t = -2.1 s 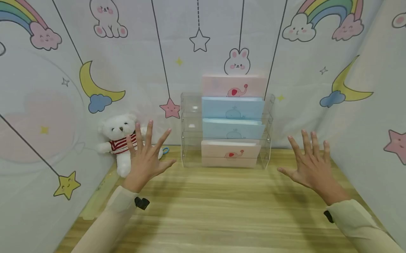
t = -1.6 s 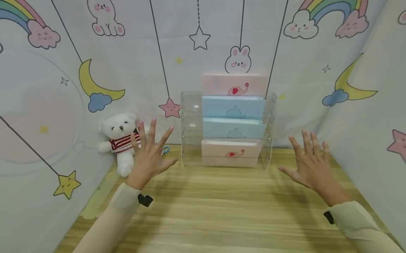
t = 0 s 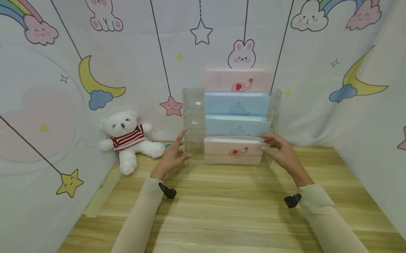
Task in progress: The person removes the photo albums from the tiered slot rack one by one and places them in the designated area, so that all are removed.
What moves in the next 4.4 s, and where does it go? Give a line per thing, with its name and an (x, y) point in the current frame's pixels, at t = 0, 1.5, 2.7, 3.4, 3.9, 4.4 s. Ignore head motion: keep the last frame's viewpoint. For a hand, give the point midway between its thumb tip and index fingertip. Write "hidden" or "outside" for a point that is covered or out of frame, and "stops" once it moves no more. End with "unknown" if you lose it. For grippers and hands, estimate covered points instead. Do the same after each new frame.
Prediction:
pink elephant photo album: (233, 151) (237, 138) (223, 183) (216, 181) stops
right hand: (256, 141) (254, 132) (235, 165) (230, 166) (235, 163) (245, 155)

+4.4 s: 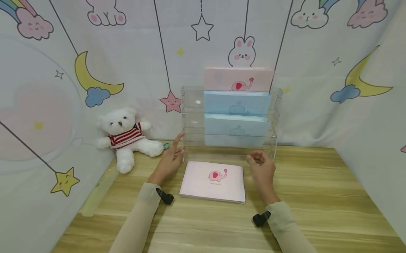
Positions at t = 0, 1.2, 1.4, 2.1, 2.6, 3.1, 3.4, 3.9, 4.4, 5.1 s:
blue whale photo album: (236, 131) (236, 131) (236, 131) (235, 130) (236, 130) (235, 130) (239, 127) (241, 119) (245, 117) (266, 134)
right hand: (245, 154) (259, 124) (256, 124) (246, 123) (246, 123) (247, 121) (252, 117) (258, 109) (265, 107) (285, 123)

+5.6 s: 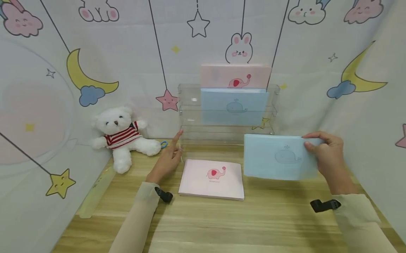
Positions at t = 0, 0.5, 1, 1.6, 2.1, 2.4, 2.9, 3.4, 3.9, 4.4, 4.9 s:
blue whale photo album: (281, 157) (283, 177) (280, 179) (278, 181) stops
right hand: (295, 140) (292, 153) unknown

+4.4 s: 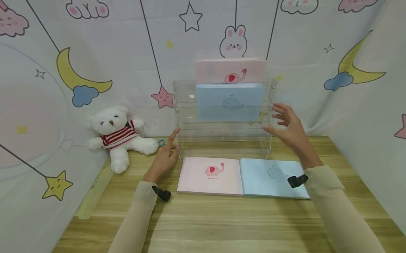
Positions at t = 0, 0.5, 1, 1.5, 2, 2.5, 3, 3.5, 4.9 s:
blue whale photo album: (230, 103) (230, 103) (230, 103) (230, 103) (231, 103) (228, 102) (229, 103) (230, 101) (227, 89)
right hand: (264, 115) (259, 108) (256, 101) (251, 91) (244, 92) (238, 92) (239, 92) (241, 90) (242, 77)

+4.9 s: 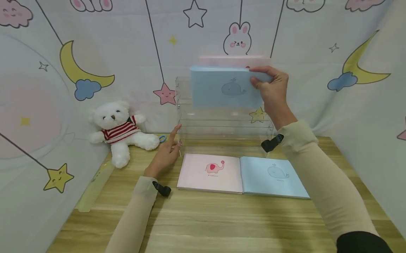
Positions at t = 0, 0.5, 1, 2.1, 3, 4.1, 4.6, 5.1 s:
blue whale photo album: (230, 87) (227, 101) (228, 115) (222, 153) (217, 182) (211, 217) stops
right hand: (245, 75) (243, 86) (247, 99) (241, 135) (234, 162) (226, 191) stops

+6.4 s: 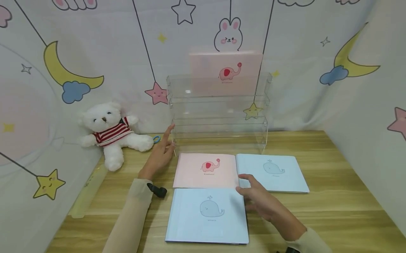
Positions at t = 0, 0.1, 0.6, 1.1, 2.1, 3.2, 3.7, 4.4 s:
right hand: (233, 180) (233, 180) (240, 164) (247, 146) (256, 103) (251, 61) (248, 56) (241, 60)

